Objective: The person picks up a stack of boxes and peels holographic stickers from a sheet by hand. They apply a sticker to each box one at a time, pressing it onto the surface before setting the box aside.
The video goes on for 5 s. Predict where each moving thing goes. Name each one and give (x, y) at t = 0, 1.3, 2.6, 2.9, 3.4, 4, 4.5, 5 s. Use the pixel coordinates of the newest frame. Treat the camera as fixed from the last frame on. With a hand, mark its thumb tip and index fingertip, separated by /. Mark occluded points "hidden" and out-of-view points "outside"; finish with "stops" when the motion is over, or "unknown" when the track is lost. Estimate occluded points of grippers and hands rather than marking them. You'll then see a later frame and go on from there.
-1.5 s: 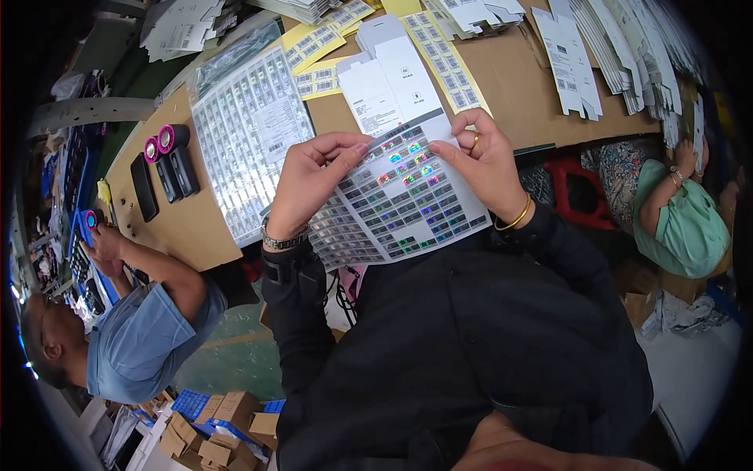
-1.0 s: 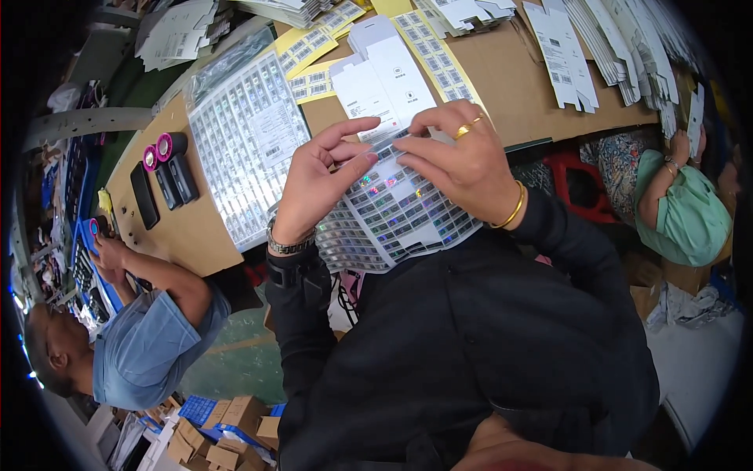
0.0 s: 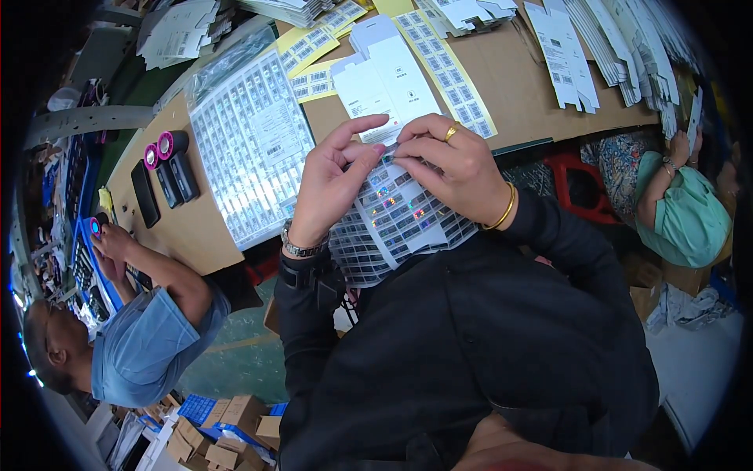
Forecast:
holographic sticker sheet: (394, 214) (393, 195) (389, 198) stops
small holographic sticker: (389, 153) (386, 72) (419, 77) (424, 76) (433, 76) (376, 98) (379, 106) (381, 105)
left hand: (379, 152)/(382, 122) (390, 145)/(383, 129) (367, 151)/(367, 131) (363, 151)/(365, 131) (360, 157)/(361, 137) (393, 153)/(380, 132) stops
right hand: (409, 163)/(405, 153) (394, 74)/(394, 73) (423, 80)/(427, 82) (432, 80)/(435, 82) (439, 80)/(442, 81) (385, 95)/(388, 91) (383, 104)/(389, 100) (387, 103)/(391, 99)

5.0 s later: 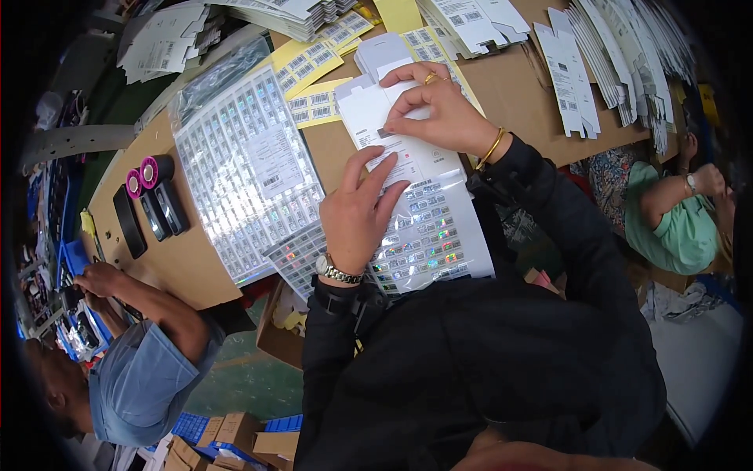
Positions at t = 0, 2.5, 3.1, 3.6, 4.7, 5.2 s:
flat white box: (395, 125) (395, 125) (395, 125) (395, 125) (582, 88) (576, 94)
small holographic sticker: (386, 132) (384, 131) (382, 130) hidden (576, 71) (570, 80)
left hand: (403, 185)/(391, 161) (404, 185)/(392, 160) (403, 184)/(395, 158) (404, 185)/(391, 158) (366, 180)/(354, 192) (378, 187)/(373, 181)
right hand: (393, 130)/(396, 125) (389, 130)/(393, 125) (390, 124)/(386, 98) (396, 111)/(392, 71) (597, 106)/(604, 90) (439, 187)/(440, 165)

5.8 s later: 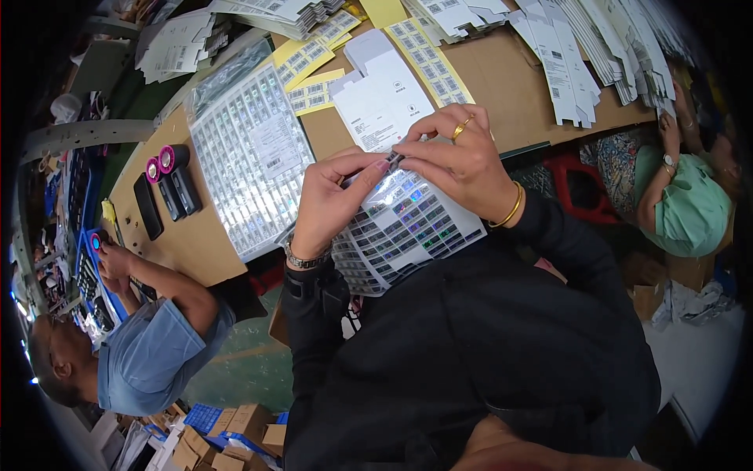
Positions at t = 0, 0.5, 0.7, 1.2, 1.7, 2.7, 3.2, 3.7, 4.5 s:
holographic sticker sheet: (400, 221) (398, 222) (398, 222) (396, 216) (384, 217) stops
flat white box: (381, 99) (381, 99) (381, 99) (381, 99) (393, 121) stops
small holographic sticker: (394, 158) (393, 157) (393, 157) (397, 145) (383, 117) (381, 121) (380, 120) hidden hidden
left hand: (383, 167)/(387, 160) (380, 167)/(385, 159) (377, 165)/(385, 158) (378, 160)/(377, 152) (391, 161)/(383, 146) stops
right hand: (414, 164)/(406, 149) (409, 163)/(402, 146) (411, 164)/(404, 147) (414, 155)/(413, 148) (390, 112)/(393, 108) (388, 117)/(392, 114) (387, 116)/(391, 114) unknown

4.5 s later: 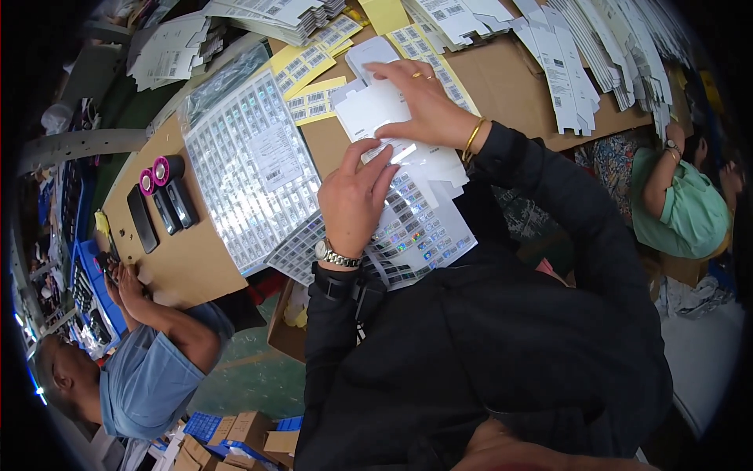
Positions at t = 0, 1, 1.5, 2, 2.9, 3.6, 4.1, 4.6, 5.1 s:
holographic sticker sheet: (388, 228) (391, 235) (389, 239) (407, 219) (398, 231) (379, 228) stops
flat white box: (393, 127) (388, 125) (541, 62) (567, 83) stops
small holographic sticker: hidden hidden (530, 50) (564, 70) stops
small holographic sticker: hidden hidden hidden hidden (411, 181) (383, 123) (381, 130) stops
left hand: (395, 170)/(389, 154) (382, 177)/(371, 142) (354, 171)/(348, 156) (368, 157)/(362, 141) (395, 180)/(387, 137) (387, 168)/(380, 156) stops
right hand: (383, 122)/(370, 80) (434, 151)/(428, 128) (585, 99)/(582, 82) (443, 172)/(442, 150) (425, 187)/(420, 174) (395, 116)/(396, 113) (389, 127)/(392, 124) stops

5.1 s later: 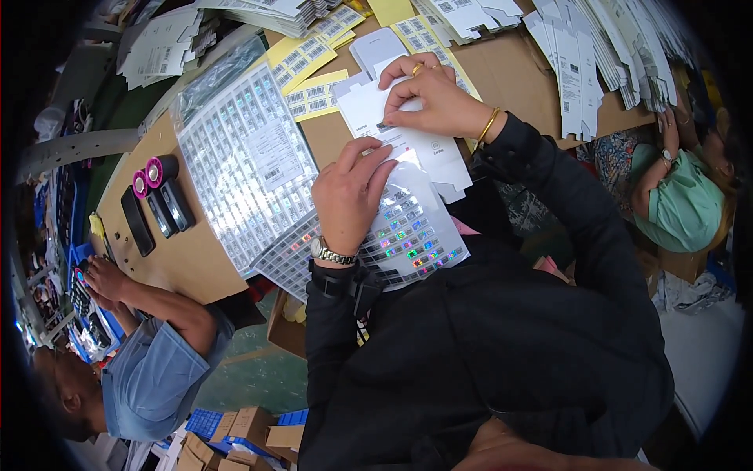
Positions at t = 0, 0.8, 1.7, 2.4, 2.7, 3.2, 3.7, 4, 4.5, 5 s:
holographic sticker sheet: (382, 229) (382, 227) (383, 228) (383, 227) (384, 228) (383, 240) (393, 244) (395, 239) (388, 243) (389, 236)
flat white box: (398, 124) (398, 124) (398, 124) (398, 124) (398, 124) (398, 124) (403, 119) (401, 117) (464, 76) (579, 76)
small holographic sticker: (385, 126) (384, 125) (384, 126) (384, 127) (384, 126) (385, 125) (381, 126) (383, 124) (452, 73) (505, 63)
right hand: (390, 126)/(395, 118) (393, 122)/(395, 119) (392, 123)/(393, 121) (393, 125)/(385, 104) (385, 116)/(369, 67) (431, 107)/(433, 76) (443, 153)/(444, 132) (438, 150)/(441, 129) (512, 103)/(512, 85) (515, 59)/(508, 48)

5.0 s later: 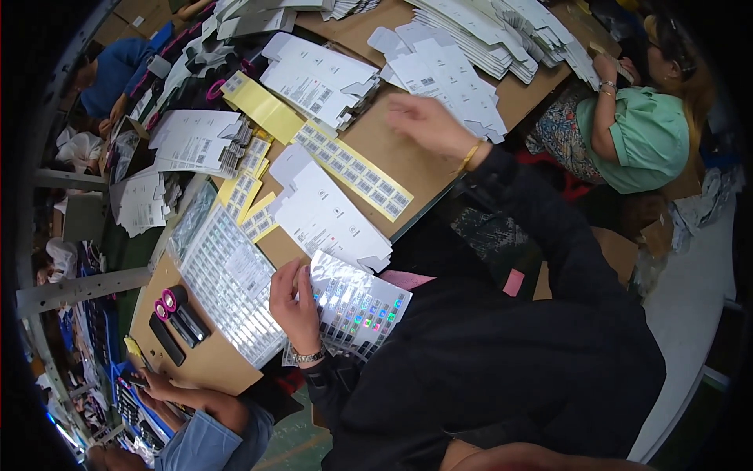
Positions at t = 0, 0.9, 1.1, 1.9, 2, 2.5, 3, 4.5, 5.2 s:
holographic sticker sheet: (351, 309) (344, 296) (338, 295) (336, 308) (336, 306) (338, 302) (343, 303) hidden (343, 300)
small holographic sticker: (372, 129) (437, 77) stops
small holographic sticker: hidden hidden hidden (333, 278) (333, 279) (336, 274) (316, 218) stops
left hand: (302, 272)/(297, 263) (300, 253)/(285, 234) (307, 263)/(295, 244) (318, 267)/(315, 246) (318, 263)/(316, 247) (314, 257)/(311, 247) (332, 257)/(326, 253) unknown
right hand: (390, 114)/(385, 106) (350, 264)/(348, 241) (351, 261)/(353, 238) (351, 270)/(336, 267) (351, 270)/(338, 268) (344, 265)/(337, 263) (321, 213)/(321, 207) (325, 218)/(327, 214) (321, 217)/(304, 193)

